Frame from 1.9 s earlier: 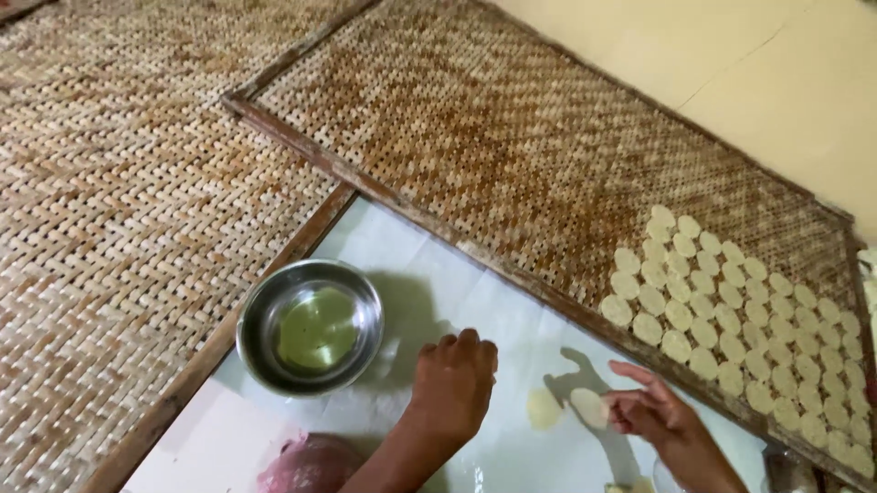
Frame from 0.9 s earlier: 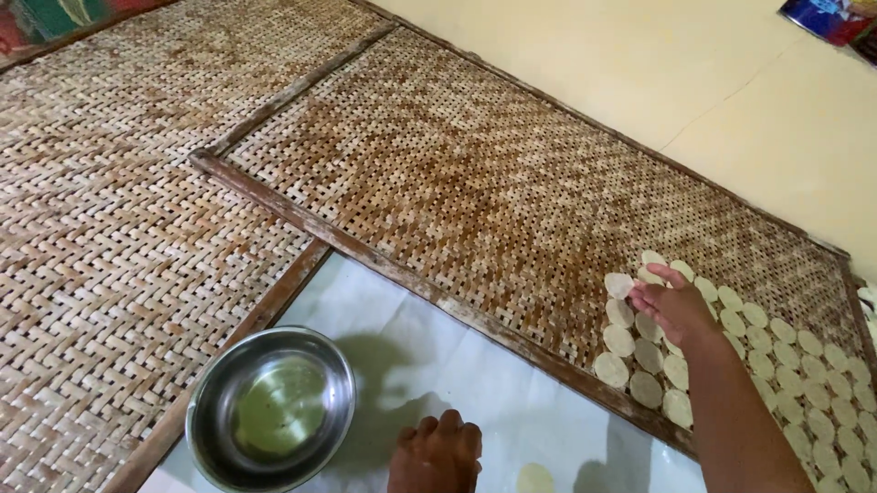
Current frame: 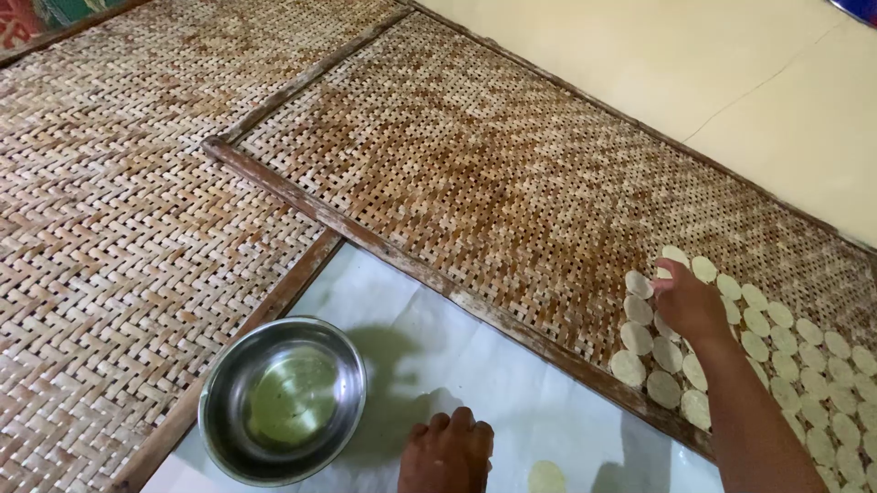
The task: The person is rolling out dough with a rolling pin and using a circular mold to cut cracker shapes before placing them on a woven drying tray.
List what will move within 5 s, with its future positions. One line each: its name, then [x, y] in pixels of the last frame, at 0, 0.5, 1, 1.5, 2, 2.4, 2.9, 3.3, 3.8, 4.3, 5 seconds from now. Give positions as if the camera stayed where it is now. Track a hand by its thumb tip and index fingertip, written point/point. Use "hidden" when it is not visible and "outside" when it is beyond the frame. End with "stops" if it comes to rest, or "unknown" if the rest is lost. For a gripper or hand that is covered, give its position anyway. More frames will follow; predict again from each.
round dough cracker: [547, 478] [547, 478] [549, 486] [536, 492] [561, 476] [630, 384] [622, 242] [637, 250] [640, 252] [638, 255] [641, 273]
left hand: [477, 461]/[477, 447] [475, 447]/[478, 443] [487, 459]/[478, 443] [483, 462]/[471, 449] [481, 460]/[473, 453] [482, 453]/[478, 440] [476, 465]/[476, 449] [473, 449]/[473, 443] [472, 438]/[471, 443] [476, 458]/[471, 445] outside
right hand: [668, 298]/[660, 265] [691, 313]/[675, 268] outside outside/[538, 467] [587, 477]/[576, 431] [667, 383]/[654, 349] [652, 243]/[655, 225] [669, 260]/[674, 241] [677, 257]/[670, 241] [672, 275]/[664, 245] outside

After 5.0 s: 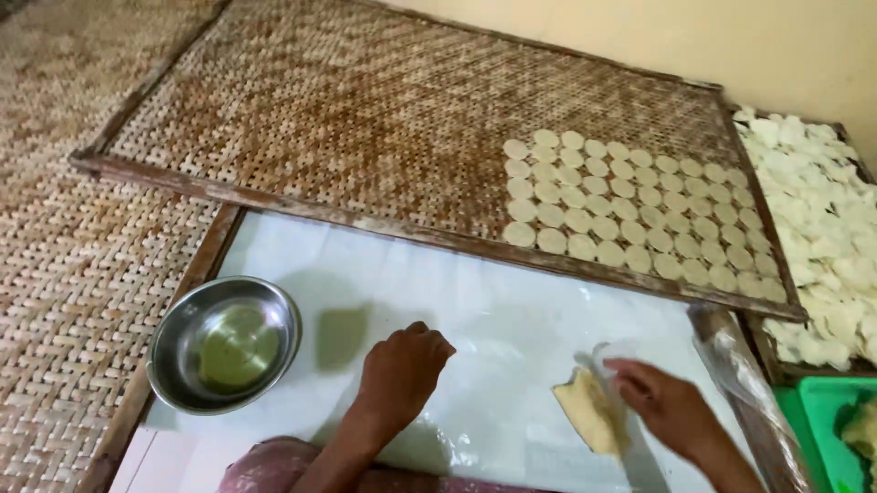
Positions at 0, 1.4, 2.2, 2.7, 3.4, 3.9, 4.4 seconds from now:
yellow dough slab: [589, 409] [531, 406] [539, 430] [539, 430] [539, 430] [539, 430] [523, 402]
plastic-wrapped wooden rolling pin: [751, 404] [751, 404] [723, 388] [726, 394] [584, 398] [525, 367] [489, 393]
translucent plastic circular mold: [615, 362] hidden [658, 377] stops
left hand: [445, 348]/[439, 359] [508, 390]/[511, 347] [524, 349]/[517, 311] [533, 389]/[532, 354] [628, 411]/[615, 392] [563, 409]/[566, 359] [515, 420]/[487, 368]
right hand: [621, 388]/[610, 367] [595, 386]/[604, 351] [719, 436]/[746, 403] [723, 436]/[750, 410] [595, 468]/[566, 441] [596, 407]/[596, 361] [514, 427]/[530, 374]

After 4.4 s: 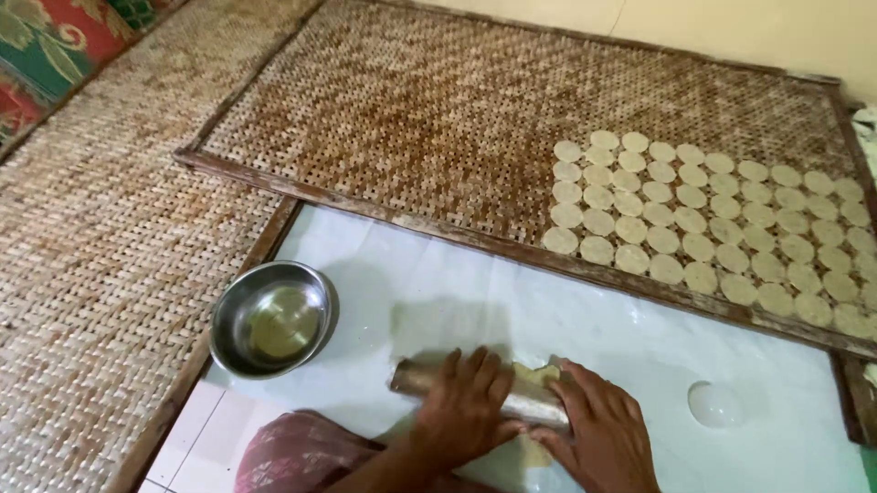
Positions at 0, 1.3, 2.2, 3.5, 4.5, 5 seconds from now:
yellow dough slab: [537, 408] [535, 404] [525, 407] [525, 399] [529, 382] [529, 375]
plastic-wrapped wooden rolling pin: [504, 394] [506, 376] [491, 375] [496, 364] [503, 401] [517, 345]
left hand: [528, 425]/[505, 369] [521, 375]/[497, 336] [501, 387]/[479, 340] [518, 385]/[490, 337] [514, 421]/[499, 364] [501, 340]/[509, 285]
right hand: [530, 433]/[555, 382] [565, 368]/[571, 338] [559, 368]/[562, 332] [543, 379]/[560, 331] [553, 440]/[564, 384] [569, 343]/[572, 322]

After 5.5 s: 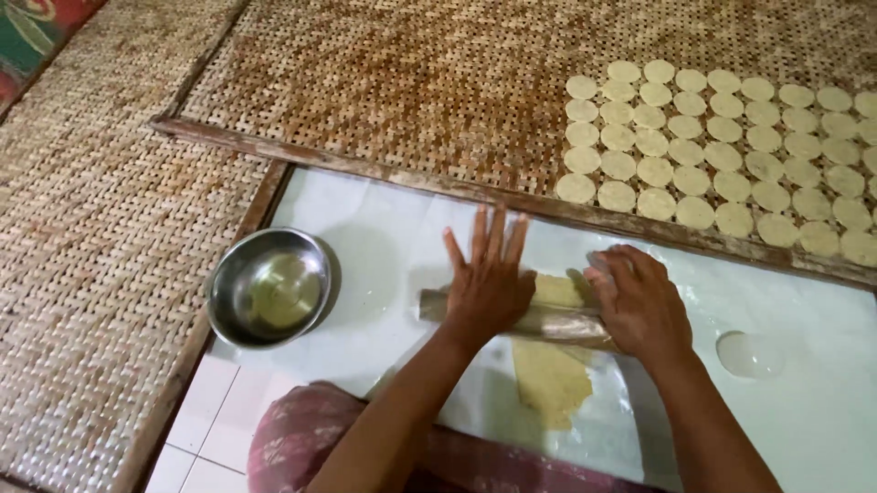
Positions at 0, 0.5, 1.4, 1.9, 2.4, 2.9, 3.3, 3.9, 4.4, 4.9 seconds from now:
yellow dough slab: [554, 353] [555, 356] [554, 352] [540, 330] [548, 359] [548, 395] [547, 358] [544, 306] [543, 330] [545, 349]
plastic-wrapped wooden rolling pin: [534, 320] [521, 367] [525, 369] [530, 285] [525, 333] [531, 366] [534, 304] [538, 242] [534, 268] [528, 300]
left hand: [528, 280]/[520, 220] [530, 357]/[505, 314] [531, 373]/[500, 321] [523, 240]/[527, 186] [532, 330]/[513, 284] [500, 383]/[499, 348] [537, 322]/[508, 249] [533, 203]/[526, 152] [537, 264]/[516, 202] [495, 321]/[501, 278]
right hand: [593, 281]/[598, 255] [597, 350]/[605, 315] [592, 372]/[621, 329] [576, 235]/[595, 194] [569, 322]/[579, 274] [580, 405]/[589, 349] [581, 313]/[600, 264] [589, 201]/[605, 155] [574, 261]/[595, 208] [587, 341]/[587, 287]

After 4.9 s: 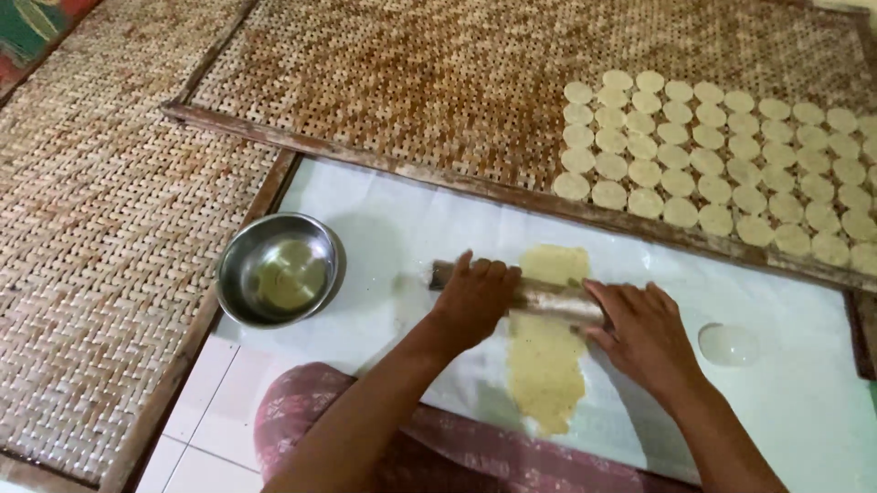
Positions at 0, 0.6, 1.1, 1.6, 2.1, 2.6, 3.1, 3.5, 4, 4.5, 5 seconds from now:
yellow dough slab: [548, 340] [552, 327] [544, 327] [558, 330] [546, 360] [544, 319] [543, 311] [545, 313] [547, 310] [548, 334] [545, 360]
plastic-wrapped wooden rolling pin: [534, 294] [538, 358] [544, 305] [544, 343] [538, 336] [539, 292] [545, 265] [549, 253] [551, 246] [550, 294] [551, 339]
left hand: [502, 313]/[511, 273] [537, 368]/[519, 307] [520, 271]/[532, 219] [539, 335]/[517, 283] [523, 353]/[514, 309] [534, 284]/[524, 229] [529, 234]/[529, 185] [527, 204]/[529, 156] [503, 193]/[538, 152] [533, 294]/[512, 248] [543, 268]/[529, 213]
right hand: [586, 333]/[589, 285] [581, 381]/[610, 327] [596, 281]/[602, 249] [591, 348]/[611, 302] [588, 375]/[596, 323] [588, 283]/[600, 242] [587, 232]/[600, 193] [590, 199]/[608, 168] [585, 196]/[592, 160] [587, 294]/[611, 251] [604, 281]/[618, 235]

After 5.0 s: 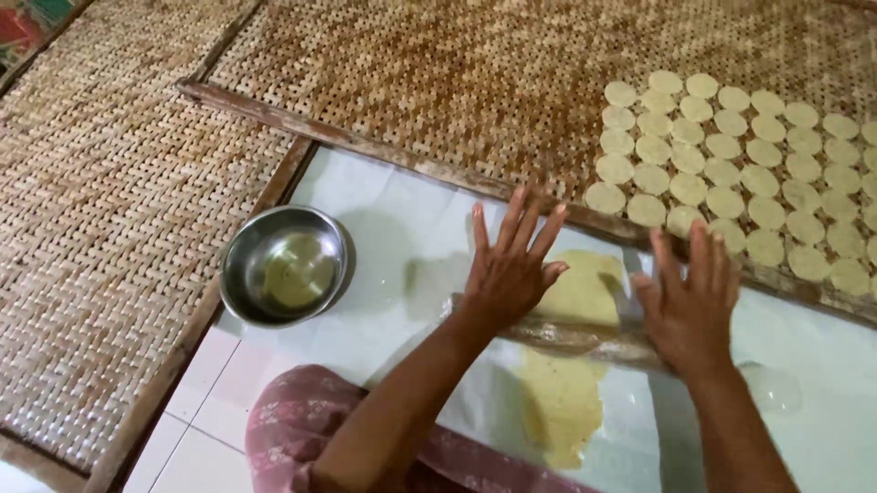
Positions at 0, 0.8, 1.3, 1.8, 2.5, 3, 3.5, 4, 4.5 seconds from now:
yellow dough slab: [567, 360] [572, 337] [573, 342] [576, 347] [574, 348] [570, 345] [575, 347] [576, 353] [572, 345]
plastic-wrapped wooden rolling pin: [575, 338] [564, 367] [559, 380] [562, 399] [570, 421] [575, 315] [577, 315] [562, 383] [577, 313]
left hand: [572, 262]/[560, 201] [536, 333]/[525, 273] [534, 356]/[517, 300] [536, 387]/[518, 327] [529, 444]/[515, 376] [536, 279]/[539, 217] [547, 277]/[554, 223] [527, 401]/[535, 355] [567, 329]/[548, 261]
right hand: [639, 279]/[659, 229] [625, 348]/[634, 304] [631, 374]/[639, 328] [635, 408]/[650, 361] [615, 466]/[660, 424] [637, 297]/[644, 258] [627, 311]/[641, 266] [628, 432]/[635, 375] [626, 329]/[660, 283]

